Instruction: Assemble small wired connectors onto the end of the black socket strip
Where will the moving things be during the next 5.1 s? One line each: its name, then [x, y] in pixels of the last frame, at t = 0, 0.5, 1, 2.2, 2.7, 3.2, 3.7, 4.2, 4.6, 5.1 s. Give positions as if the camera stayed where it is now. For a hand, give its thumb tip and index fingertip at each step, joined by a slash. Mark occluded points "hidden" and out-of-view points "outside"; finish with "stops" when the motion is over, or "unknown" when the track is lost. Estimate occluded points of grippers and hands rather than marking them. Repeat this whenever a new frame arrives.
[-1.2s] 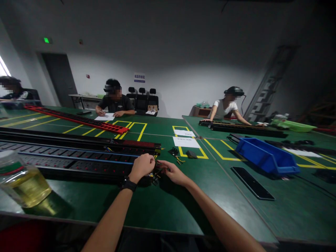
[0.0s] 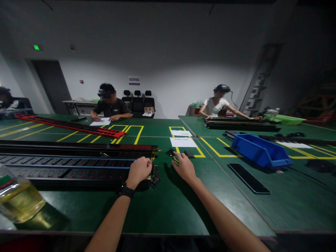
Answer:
left hand: [149, 163]/[150, 167] [148, 163]/[150, 167] [155, 161]/[156, 161] [157, 166]/[157, 167] [154, 161]/[154, 164] [151, 161]/[152, 162] [151, 159]/[152, 162] [152, 158]/[150, 165] [151, 158]/[150, 167] [151, 160]/[151, 162]
right hand: [174, 161]/[173, 153] [175, 164]/[170, 160] [162, 165]/[161, 162] [160, 167]/[160, 164] [162, 164]/[162, 162] stops

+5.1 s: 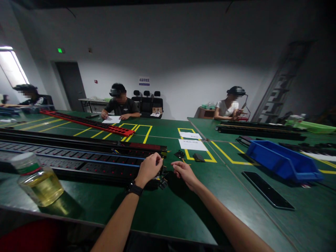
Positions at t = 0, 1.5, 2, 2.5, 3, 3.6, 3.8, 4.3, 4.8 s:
left hand: [161, 160]/[160, 162] [158, 155]/[159, 156] [161, 156]/[162, 156] [162, 157]/[163, 155] [161, 157]/[164, 155] [162, 157]/[163, 156] stops
right hand: [172, 166]/[171, 165] [169, 164]/[163, 157] [167, 165]/[162, 157] [169, 164]/[164, 156] [168, 165]/[162, 157] [168, 166]/[162, 157] [169, 165]/[162, 157] [171, 163]/[166, 159] [174, 166]/[171, 163]

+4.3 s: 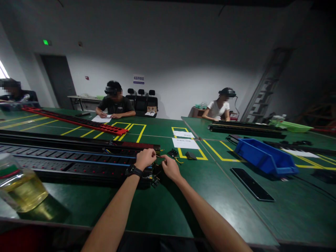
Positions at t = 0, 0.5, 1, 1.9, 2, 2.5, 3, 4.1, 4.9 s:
black connector with yellow wires: [173, 153] [173, 153] [173, 153] [173, 153] [173, 153] [173, 153] hidden [163, 153] [174, 153]
right hand: [164, 162]/[159, 158] [167, 164]/[164, 162] [167, 165]/[161, 165] [173, 157]/[167, 158] [175, 156]/[170, 157] [177, 159]/[177, 156] [167, 156]/[165, 155] [166, 150]/[164, 150] [173, 156]/[176, 149]

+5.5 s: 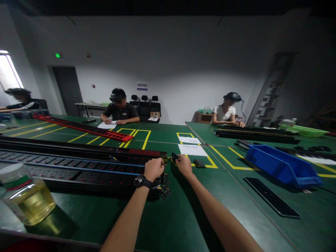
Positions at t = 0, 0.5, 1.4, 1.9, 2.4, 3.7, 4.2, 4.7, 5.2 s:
flat black plastic cover: [200, 164] [200, 164] [200, 164] [199, 164] [198, 164] [192, 164] [186, 164] [174, 166] [169, 165]
right hand: [178, 159]/[176, 157] [176, 160]/[174, 158] [171, 160]/[169, 157] unknown

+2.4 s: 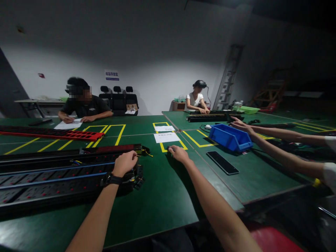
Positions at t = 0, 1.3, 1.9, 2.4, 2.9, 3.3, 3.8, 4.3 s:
flat black plastic cover: [171, 150] [166, 152] [159, 153] [147, 157] [143, 158] [141, 160] stops
right hand: [169, 149]/[169, 148] [171, 148]/[171, 147] [163, 148]/[161, 150] [151, 155]/[149, 156] [147, 157]/[145, 157] [145, 163]/[139, 156] [146, 164]/[135, 155] [147, 166]/[137, 156]

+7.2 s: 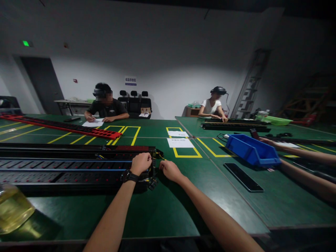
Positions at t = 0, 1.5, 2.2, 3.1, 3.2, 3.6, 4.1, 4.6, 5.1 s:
small black connector block: [152, 183] [152, 183] [152, 183] [154, 175] [154, 176] [153, 172] [181, 157] [181, 159] [181, 160]

